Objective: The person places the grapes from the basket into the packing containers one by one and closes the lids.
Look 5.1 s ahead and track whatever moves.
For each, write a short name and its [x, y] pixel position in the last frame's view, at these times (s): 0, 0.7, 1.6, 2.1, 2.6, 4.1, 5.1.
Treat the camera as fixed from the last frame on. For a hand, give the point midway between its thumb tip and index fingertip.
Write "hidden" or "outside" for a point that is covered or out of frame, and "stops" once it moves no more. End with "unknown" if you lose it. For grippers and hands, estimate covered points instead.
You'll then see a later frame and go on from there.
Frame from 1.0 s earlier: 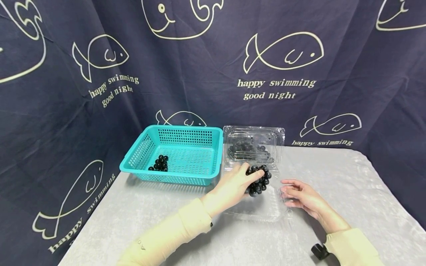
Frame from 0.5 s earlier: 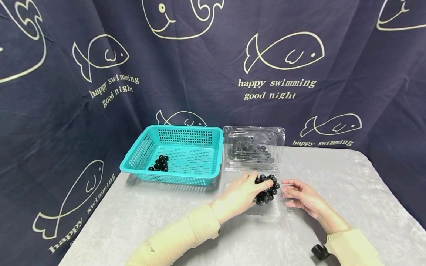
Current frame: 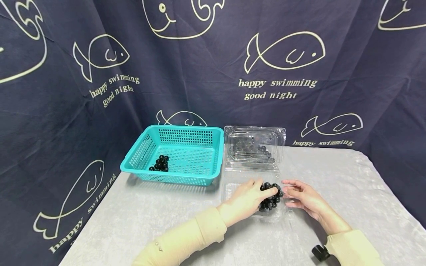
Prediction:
left hand: [273, 198] [274, 200] [273, 205] [272, 206] [265, 204] [236, 167] [214, 154]

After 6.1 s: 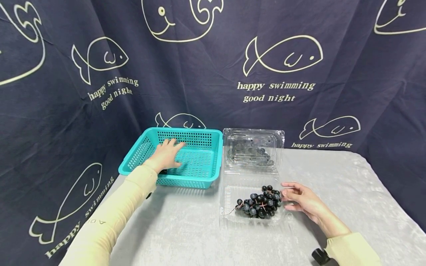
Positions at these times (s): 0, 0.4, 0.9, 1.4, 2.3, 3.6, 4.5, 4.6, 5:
small bunch of dark grapes: hidden hidden [164, 165] [163, 166] hidden [173, 161] [178, 155] [179, 155] [184, 154]
left hand: [188, 155] [177, 158] [171, 164] [169, 169] unknown

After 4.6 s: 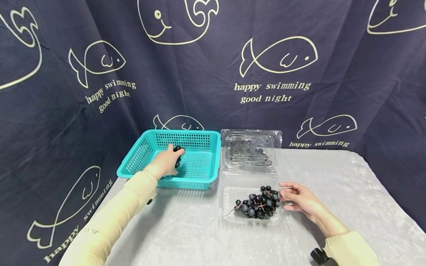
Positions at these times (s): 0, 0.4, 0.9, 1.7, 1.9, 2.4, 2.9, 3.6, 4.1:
small bunch of dark grapes: [177, 156] [182, 155] [190, 155] [208, 155] [212, 156] [224, 159] [236, 165] [246, 172] [248, 178]
left hand: [184, 164] [192, 161] [199, 160] [216, 160] [221, 162] [232, 165] [245, 172] [255, 181] [255, 187]

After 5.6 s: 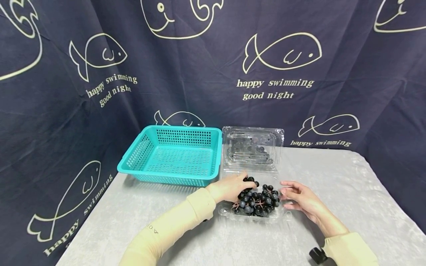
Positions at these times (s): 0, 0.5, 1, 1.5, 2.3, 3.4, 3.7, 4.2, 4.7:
left hand: [251, 196] [253, 198] [253, 195] [251, 192] [244, 194] [228, 196] [226, 199] [224, 201] [225, 202]

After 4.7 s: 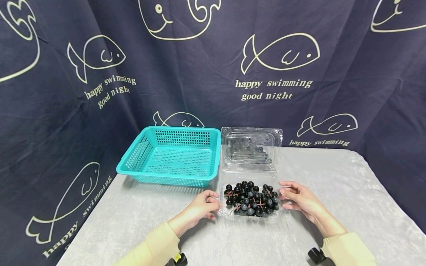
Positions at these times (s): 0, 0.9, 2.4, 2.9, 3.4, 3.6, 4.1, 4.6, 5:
right hand: [285, 188] [286, 187] [291, 151] [288, 136] [284, 131] [282, 130] stops

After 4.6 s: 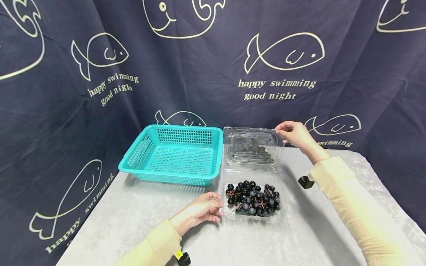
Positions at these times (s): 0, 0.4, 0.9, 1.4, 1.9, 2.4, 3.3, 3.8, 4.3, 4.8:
clear plastic clamshell container: [254, 176] [254, 177] [255, 177] [255, 178] [255, 180] [255, 183] [255, 185] [255, 188] [255, 191] [255, 193]
right hand: [281, 131] [282, 131] [285, 132] [288, 136] [290, 141] [292, 147] [295, 156] [293, 165] [292, 174] [293, 183]

